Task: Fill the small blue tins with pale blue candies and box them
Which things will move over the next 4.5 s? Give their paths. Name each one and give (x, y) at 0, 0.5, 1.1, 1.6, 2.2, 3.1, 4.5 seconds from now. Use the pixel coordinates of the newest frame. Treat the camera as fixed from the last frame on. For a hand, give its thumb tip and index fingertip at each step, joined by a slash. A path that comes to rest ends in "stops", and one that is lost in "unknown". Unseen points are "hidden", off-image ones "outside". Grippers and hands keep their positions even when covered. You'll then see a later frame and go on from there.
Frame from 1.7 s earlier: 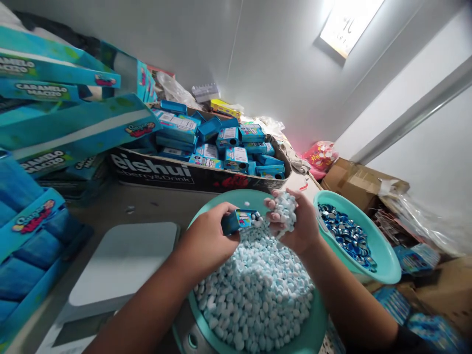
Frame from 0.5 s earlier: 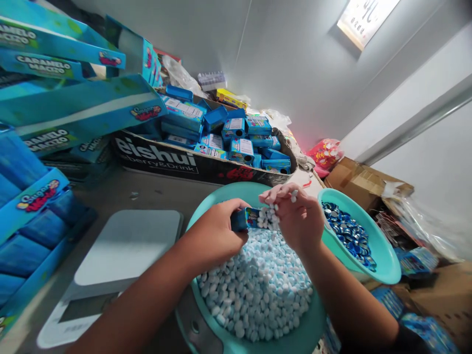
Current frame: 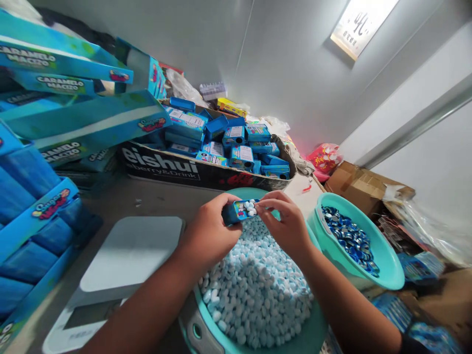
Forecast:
small blue candy tin: (240, 211) (244, 214) (242, 213) (238, 211) (238, 204) (236, 201) (144, 239)
left hand: (240, 222)/(243, 205) (244, 225)/(246, 210) (244, 225)/(245, 207) (243, 224)/(240, 206) (242, 220)/(235, 198) (243, 211)/(229, 193) outside
right hand: (258, 206)/(254, 207) (263, 208)/(257, 198) (261, 208)/(257, 207) (262, 209)/(254, 211) (263, 204)/(257, 199) (229, 264)/(229, 247) (244, 170)/(241, 149)

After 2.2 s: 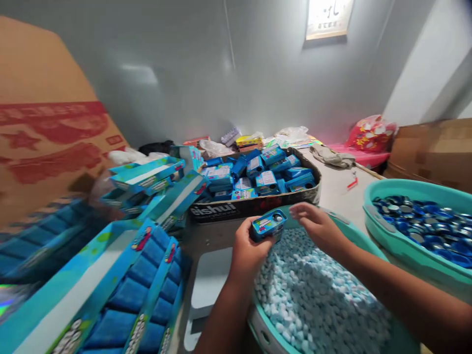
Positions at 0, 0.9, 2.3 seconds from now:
small blue candy tin: (268, 225) (266, 223) (214, 265)
left hand: (277, 237)/(266, 220) (275, 229)/(261, 217) (182, 340)/(148, 318)
right hand: (293, 218)/(287, 214) (281, 279)/(279, 264) (272, 190)/(263, 174)

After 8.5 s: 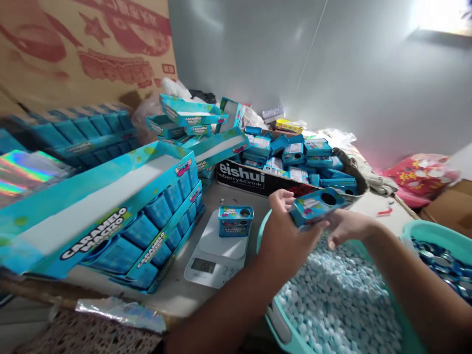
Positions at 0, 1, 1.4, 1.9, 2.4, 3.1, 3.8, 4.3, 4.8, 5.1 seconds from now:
small blue candy tin: (235, 221) (252, 218) (257, 221) (249, 218) (229, 220) (227, 219) (227, 214) (159, 64) (169, 125) (168, 123)
small blue candy tin: (317, 206) (305, 196) (305, 196) (300, 198) (296, 211) (294, 216) (296, 217) (298, 220) stops
left hand: (329, 223)/(295, 196) (259, 227)/(258, 210) (253, 229)/(267, 216) (250, 224)/(254, 209) (232, 214)/(221, 192) (208, 203)/(203, 186) (247, 218)/(237, 206) (194, 76)/(164, 26) (193, 124)/(177, 102) (192, 119)/(174, 99)

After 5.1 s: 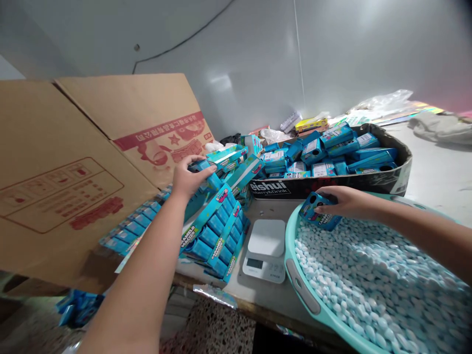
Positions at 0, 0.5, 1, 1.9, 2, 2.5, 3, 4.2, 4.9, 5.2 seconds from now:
small blue candy tin: (206, 174) (209, 178) (206, 179) (210, 179) (209, 180) (208, 181) (215, 179) stops
small blue candy tin: (320, 211) (320, 211) (319, 211) (319, 216) (320, 216) (319, 216) (317, 198) (320, 198) (314, 198) (314, 198)
left hand: (215, 167)/(205, 161) (221, 176)/(211, 168) (218, 177)/(207, 170) (221, 190)/(211, 176) (220, 192)/(211, 178) (221, 191)/(213, 182) (299, 210)/(266, 167) (326, 212)/(323, 202) (321, 207)/(308, 193) (320, 206)/(308, 194)
right hand: (312, 211)/(313, 204) (313, 211)/(314, 204) (314, 213)/(313, 205) (314, 218)/(310, 207) (314, 217)/(310, 206) (314, 218)/(310, 207) (324, 203)/(311, 194) (324, 226)/(322, 245) unknown

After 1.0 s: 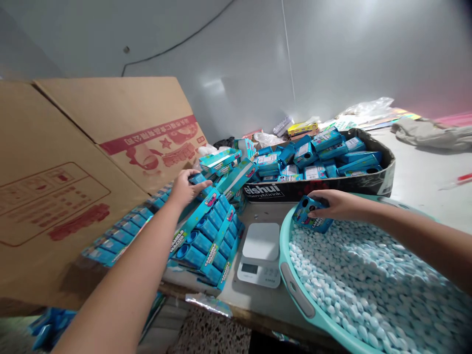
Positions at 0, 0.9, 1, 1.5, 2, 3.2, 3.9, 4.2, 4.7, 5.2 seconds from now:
small blue candy tin: (199, 184) (203, 184) (203, 185) (202, 186) (209, 184) stops
small blue candy tin: (313, 214) (313, 219) (314, 219) (313, 219) (310, 202) (313, 201) (307, 201) (307, 201) (311, 205) (319, 214)
handful of pale blue candies: hidden hidden hidden hidden hidden hidden hidden (335, 243) (352, 226) (349, 188)
left hand: (212, 181)/(200, 175) (215, 195)/(204, 181) (214, 197)/(205, 183) (215, 196)/(207, 187) (293, 214)/(260, 172) (319, 215)/(316, 205) (314, 210)/(301, 196) (313, 210)/(301, 198) (312, 215)/(306, 203) (318, 222)/(316, 210)
right hand: (307, 216)/(306, 208) (307, 221)/(304, 210) (308, 220)/(304, 209) (308, 221)/(304, 210) (317, 207)/(304, 197) (317, 229)/(316, 248) unknown

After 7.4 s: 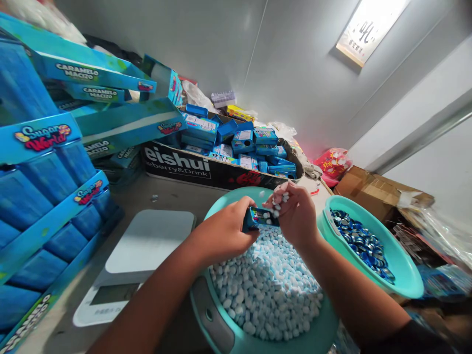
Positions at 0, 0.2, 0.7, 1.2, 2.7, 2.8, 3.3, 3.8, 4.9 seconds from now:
small blue candy tin: (261, 218) (261, 219) (257, 210) (251, 207) (249, 199) (245, 198) (249, 200) (253, 212) (260, 219)
handful of pale blue candies: hidden hidden hidden hidden hidden hidden (252, 244) (285, 207) (278, 199)
left hand: (256, 231)/(258, 216) (256, 231)/(257, 215) (254, 221)/(253, 202) (252, 218)/(250, 199) (257, 201)/(243, 182) (251, 198)/(238, 182) (251, 208)/(245, 191) (255, 220)/(257, 204) (255, 231)/(259, 214)
right hand: (289, 183)/(284, 196) (285, 183)/(283, 205) (266, 190)/(260, 193) (260, 199)/(256, 203) (227, 244)/(231, 250) (230, 249)/(236, 251) (249, 267)/(241, 247) (273, 206)/(273, 203) (275, 183)/(283, 186)

